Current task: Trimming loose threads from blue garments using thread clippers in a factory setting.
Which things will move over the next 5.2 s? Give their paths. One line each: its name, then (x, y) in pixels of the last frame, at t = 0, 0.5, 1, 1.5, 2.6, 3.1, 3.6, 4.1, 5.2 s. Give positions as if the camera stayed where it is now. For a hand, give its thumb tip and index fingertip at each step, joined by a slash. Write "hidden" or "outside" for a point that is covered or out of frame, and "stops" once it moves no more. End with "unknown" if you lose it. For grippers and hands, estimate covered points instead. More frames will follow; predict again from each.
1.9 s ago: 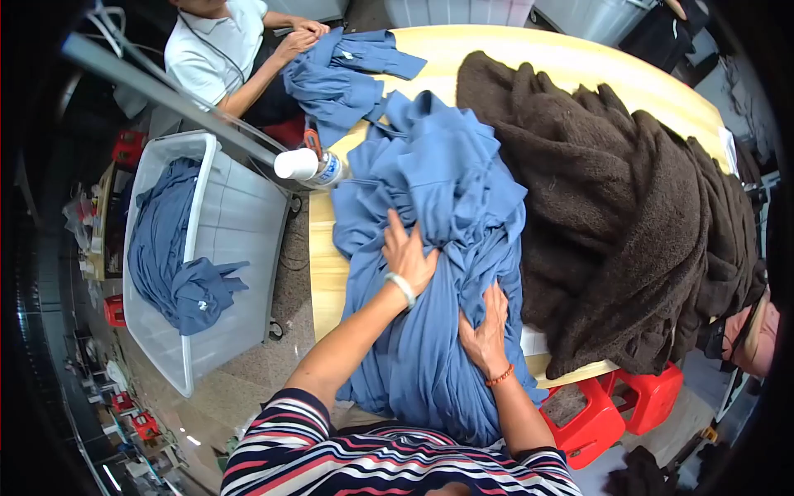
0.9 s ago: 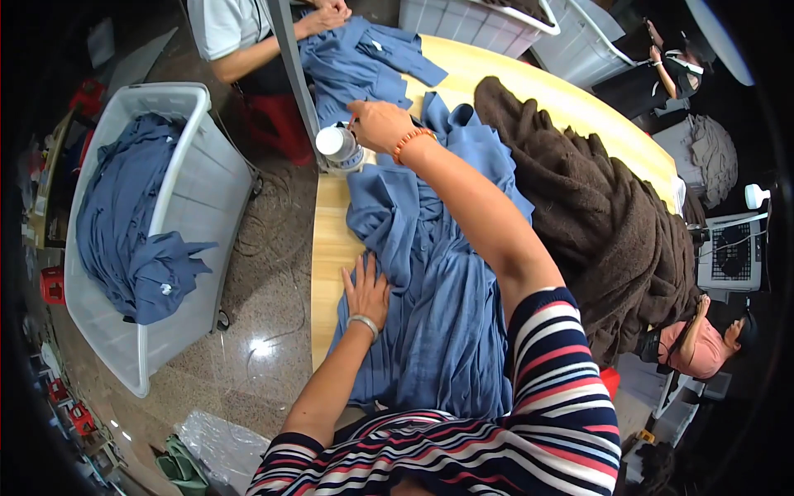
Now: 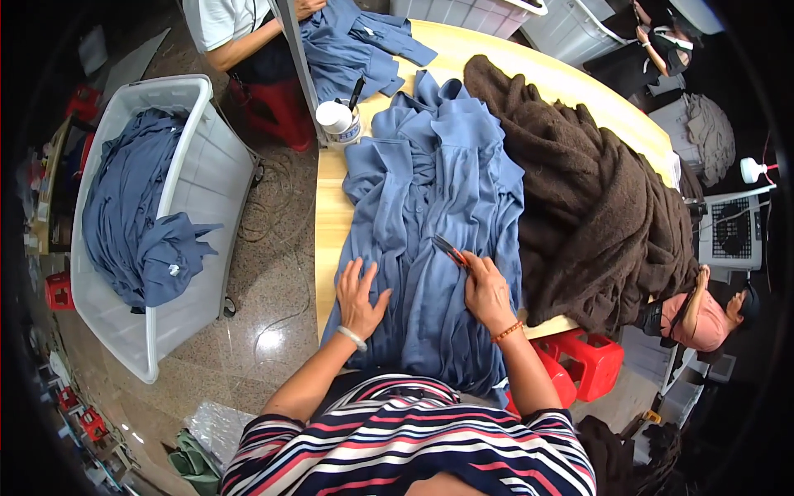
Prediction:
orange-handled thread clippers: (452, 252) (462, 232) (425, 178) (417, 180) (397, 212) (387, 212) (381, 206) (391, 188) (388, 215)
blue long-sleeved garment: (395, 254) (398, 252) (389, 241) (383, 240) (379, 232) (385, 228) (385, 225) (389, 222) (393, 224)
left hand: (386, 293)/(377, 266) (429, 254)/(436, 249) (384, 237)/(372, 234) (371, 211)/(364, 208) (357, 210)/(360, 203) (357, 211)/(363, 204) (359, 213)/(365, 206) (372, 214)/(374, 204) (373, 220)/(376, 213)
right hand: (469, 269)/(466, 253) (460, 248)/(460, 242) (417, 184)/(413, 188) (412, 189)/(409, 191) (401, 224)/(398, 202) (392, 222)/(387, 201) (390, 216)/(386, 201) (387, 195)/(382, 194) (399, 228)/(394, 204)

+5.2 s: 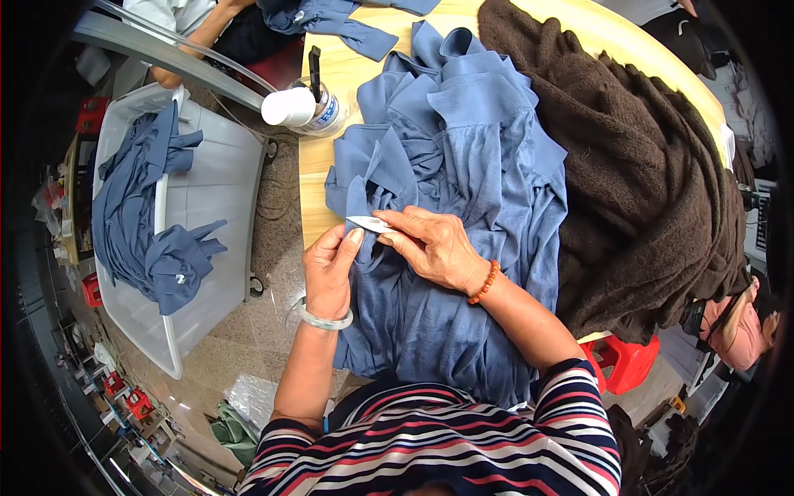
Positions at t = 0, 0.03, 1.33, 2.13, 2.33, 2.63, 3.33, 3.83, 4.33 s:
orange-handled thread clippers: (376, 226) (376, 225) (388, 188) (436, 194) (472, 212) (456, 219) (466, 289) (442, 212) (465, 212)
blue long-sleeved garment: (375, 246) (375, 245) (368, 251) (348, 250) (349, 249) (351, 244) (356, 229) stops
blue long-sleeved garment: hidden hidden (461, 264) (461, 264) (461, 264) (465, 253) (485, 239) (445, 231) (436, 241)
left hand: (357, 233)/(363, 221) (358, 233)/(363, 221) (354, 252)/(360, 243) (299, 248)/(298, 240) (352, 246)/(312, 219) (348, 234)/(326, 206) (459, 209)/(469, 209) (366, 192)/(369, 192) (396, 212)/(366, 196)
right hand: (390, 242)/(382, 210) (390, 241)/(383, 210) (394, 208)/(394, 183) (441, 213)/(437, 196) (450, 211)/(455, 199) (457, 226)/(471, 218) (467, 290)/(459, 276) (452, 221)/(439, 206) (470, 219)/(462, 203)

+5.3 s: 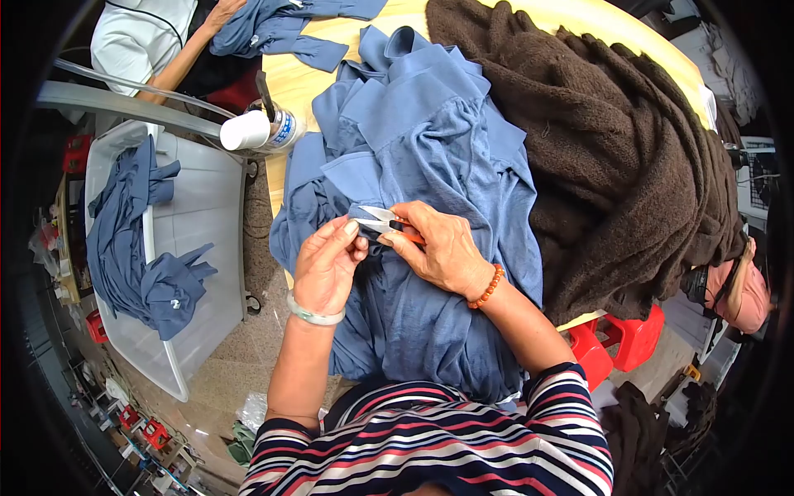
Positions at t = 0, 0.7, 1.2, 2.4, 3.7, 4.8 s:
orange-handled thread clippers: (390, 224) (386, 225) (380, 200) (382, 225) (357, 163) (375, 230)
left hand: (349, 226)/(356, 217) (348, 227)/(354, 216) (369, 239)/(358, 212) (359, 237)/(363, 225) (352, 241)/(346, 230) (353, 244)/(360, 236)
right hand: (388, 240)/(396, 212) (391, 237)/(400, 218) (368, 223)/(391, 221) (392, 241)/(384, 211) (342, 178)/(372, 189) (392, 248)/(386, 218)

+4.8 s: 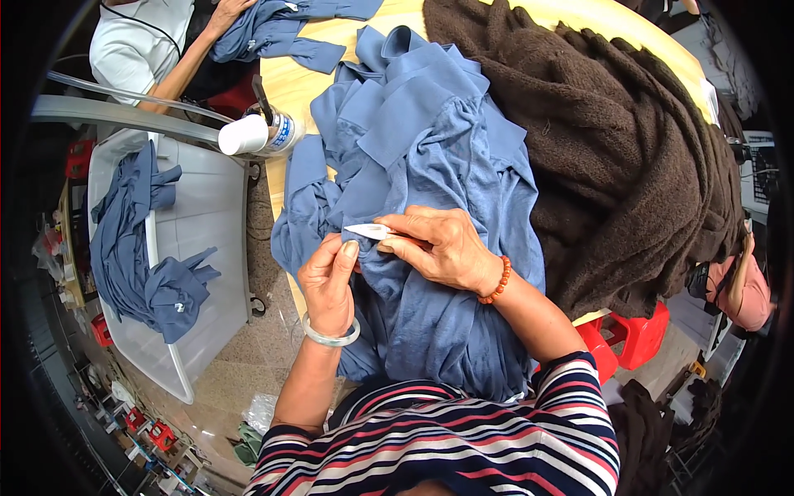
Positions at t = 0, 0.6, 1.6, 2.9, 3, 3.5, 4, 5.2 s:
orange-handled thread clippers: (373, 232) (450, 212) (427, 209) (558, 177) (554, 162) (564, 189) (537, 141) (477, 219)
blue long-sleeved garment: (395, 248) (385, 253) (348, 329) stops
blue long-sleeved garment: hidden hidden (458, 209) (457, 207) (451, 207) (456, 212) (450, 214) (345, 239)
left hand: (351, 246)/(358, 238) (336, 267)/(301, 248) (311, 244)/(291, 227) (429, 253)/(391, 212) (417, 228)/(378, 191) (482, 264)/(494, 244) (412, 265)/(429, 230) (275, 255)/(263, 246)
right hand: (391, 249)/(384, 220) (429, 223)/(442, 204) (427, 217)/(421, 203) (536, 178)/(534, 180) (527, 170)/(525, 166) (538, 189)/(557, 165) (499, 152)/(500, 153) (470, 219)/(458, 221)

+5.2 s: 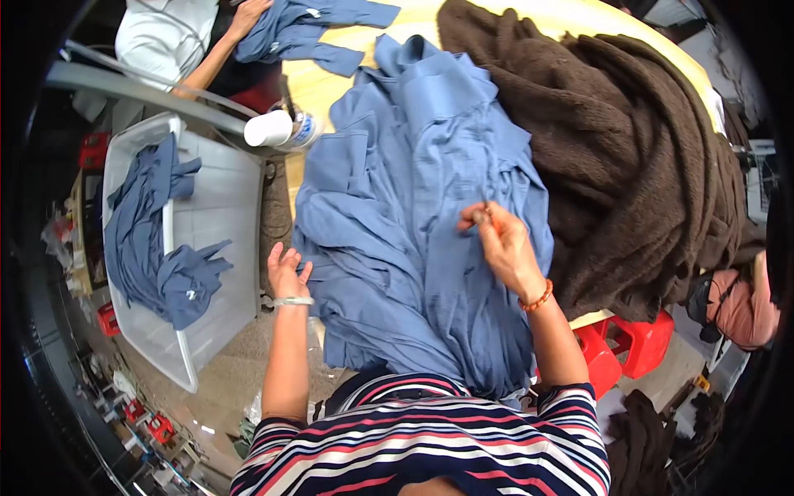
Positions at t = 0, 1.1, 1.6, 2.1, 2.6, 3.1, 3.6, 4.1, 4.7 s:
orange-handled thread clippers: (485, 216) (366, 303) (381, 286) (357, 233) (342, 226) (349, 227) (343, 213) (359, 181) (367, 233)
blue long-sleeved garment: (360, 236) (356, 244) (357, 244) (341, 237) (345, 231) (349, 228) (353, 228) (361, 235) (364, 231)
left hand: (292, 247)/(280, 238) (344, 241)/(323, 225) (315, 238)/(313, 228) (306, 227)/(313, 219) (319, 233)/(324, 226) (322, 231)/(327, 223) (337, 235)/(341, 230) (353, 249)/(355, 242) (351, 241)/(357, 238)
right hand: (479, 215)/(467, 218) (388, 301)/(386, 292) (387, 295)/(379, 278) (358, 249)/(360, 220) (344, 241)/(350, 220) (348, 241)/(355, 220) (335, 227)/(353, 224) (349, 193)/(364, 191) (378, 248)/(373, 223)

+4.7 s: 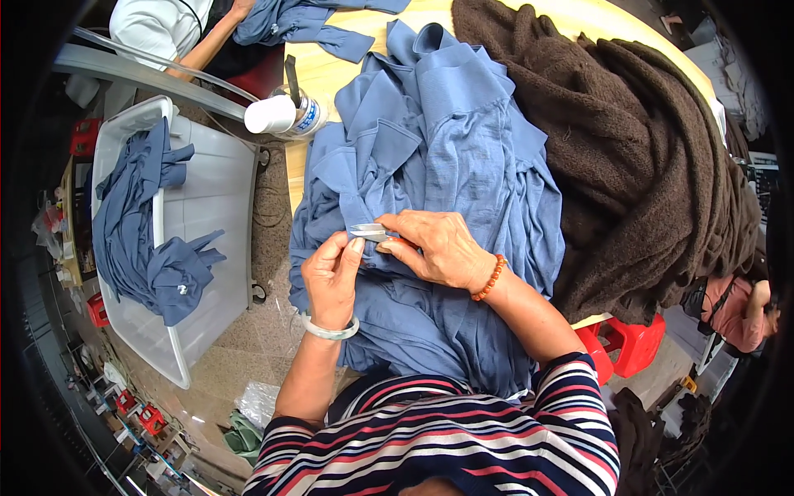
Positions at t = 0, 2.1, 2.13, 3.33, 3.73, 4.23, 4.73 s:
orange-handled thread clippers: (376, 232) (386, 250) (387, 251) (295, 249) (334, 323) (423, 260) (433, 248)
blue long-sleeved garment: (372, 229) (361, 241) (362, 241) (328, 249) (358, 284) stops
left hand: (358, 240)/(364, 236) (343, 253)/(351, 248) (343, 254)/(353, 248) (298, 320)/(302, 316) (307, 245)/(307, 231) (391, 204)/(382, 213) (346, 223)/(345, 220)
right hand: (387, 248)/(383, 222) (391, 261)/(397, 239) (389, 263)/(396, 242) (297, 258)/(303, 249) (355, 321)/(349, 309) (441, 263)/(439, 258) (442, 254)/(439, 245)

